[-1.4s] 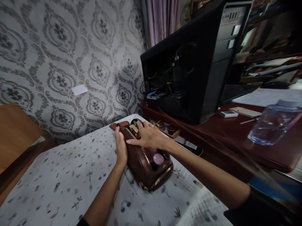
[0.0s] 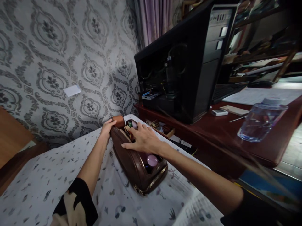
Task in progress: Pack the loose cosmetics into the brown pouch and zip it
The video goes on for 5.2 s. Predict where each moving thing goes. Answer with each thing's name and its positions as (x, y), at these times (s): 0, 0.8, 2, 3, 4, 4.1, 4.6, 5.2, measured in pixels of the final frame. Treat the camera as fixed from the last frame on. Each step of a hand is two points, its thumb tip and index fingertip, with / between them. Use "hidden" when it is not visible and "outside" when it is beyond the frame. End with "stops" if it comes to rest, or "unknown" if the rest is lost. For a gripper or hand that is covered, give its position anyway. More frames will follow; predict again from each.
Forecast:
brown leather pouch: (138, 160) (138, 159) (139, 154) (140, 155) (139, 154) (139, 154) (136, 152) (135, 156)
left hand: (119, 121)/(117, 117) (121, 121)/(119, 114) (121, 121)/(124, 114) (123, 131)/(122, 122) (147, 155)/(142, 164) (146, 156)/(143, 165) (141, 155)/(139, 161) (115, 130)/(111, 126)

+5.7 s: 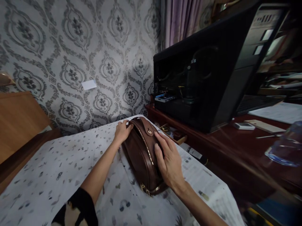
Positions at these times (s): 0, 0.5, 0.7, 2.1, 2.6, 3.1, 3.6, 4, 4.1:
brown leather pouch: (143, 156) (143, 156) (144, 155) (146, 157) (148, 157) stops
silver glitter compact: hidden hidden hidden hidden hidden (143, 138) (149, 142) (150, 145) (150, 145)
left hand: (131, 125)/(129, 121) (128, 122)/(132, 120) (132, 122)/(133, 116) (149, 133)/(148, 127) unknown
right hand: (156, 145)/(153, 133) (155, 145)/(152, 136) (154, 144)/(152, 134) (156, 133)/(157, 125) stops

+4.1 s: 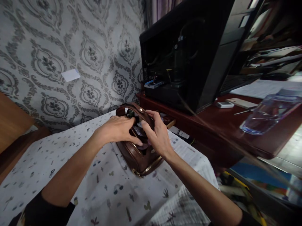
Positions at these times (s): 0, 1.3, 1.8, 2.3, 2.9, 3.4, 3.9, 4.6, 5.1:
silver glitter compact: (138, 132) (139, 134) (139, 134) (139, 136) (142, 133) (142, 136) stops
left hand: (142, 143)/(134, 128) (128, 123)/(125, 129) (123, 131)/(127, 134) (126, 134)/(128, 133) (125, 132)/(129, 132) (123, 127)/(131, 129) (134, 129)/(132, 129) (124, 112)/(122, 116) (117, 110)/(118, 106)
right hand: (143, 120)/(144, 112) (144, 120)/(149, 109) (145, 122)/(147, 110) (144, 139)/(131, 126) (142, 149)/(134, 123) (146, 148)/(131, 129) (143, 147)/(139, 129) (149, 122)/(137, 111) (151, 115)/(143, 110)

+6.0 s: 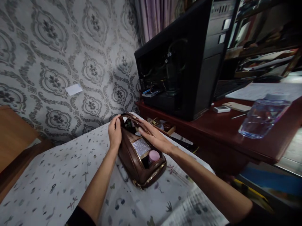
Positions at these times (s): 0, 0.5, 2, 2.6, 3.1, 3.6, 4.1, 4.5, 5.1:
right hand: (136, 129)/(133, 117) (137, 127)/(134, 119) (140, 123)/(136, 118) (140, 123)/(136, 118) (140, 122)/(136, 119) (141, 121)/(136, 119) (141, 122)/(136, 119) (141, 126)/(136, 120) (138, 122)/(134, 119)

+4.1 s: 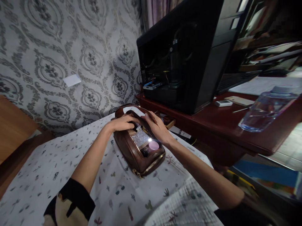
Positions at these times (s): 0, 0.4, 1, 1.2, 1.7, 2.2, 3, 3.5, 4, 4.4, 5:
left hand: (132, 127)/(142, 128) (129, 124)/(139, 123) (116, 117)/(121, 116) (113, 117)/(120, 115) (126, 113)/(125, 112) (128, 112)/(127, 112) unknown
right hand: (143, 113)/(138, 111) (142, 117)/(138, 112) (140, 114)/(136, 111) (139, 114)/(134, 112) (139, 116)/(135, 113) (138, 116)/(135, 112) (141, 115)/(137, 112) stops

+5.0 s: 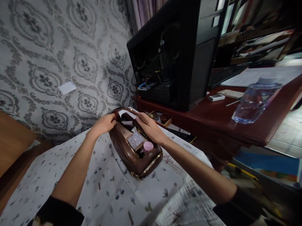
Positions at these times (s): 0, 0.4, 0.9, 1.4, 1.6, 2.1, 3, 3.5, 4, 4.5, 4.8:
left hand: (115, 122)/(116, 121) (115, 123)/(117, 124) (131, 127)/(137, 126) (140, 131)/(142, 132) (134, 128)/(138, 130) (135, 137)/(141, 131) (136, 140)/(141, 139) (140, 145)/(132, 135) (139, 146)/(129, 136) (126, 122)/(129, 124) (117, 109)/(114, 114)
right hand: (135, 117)/(132, 114) (136, 115)/(132, 114) (140, 110)/(137, 114) (139, 111)/(136, 114) (139, 114)/(136, 116) (137, 116)/(134, 116) stops

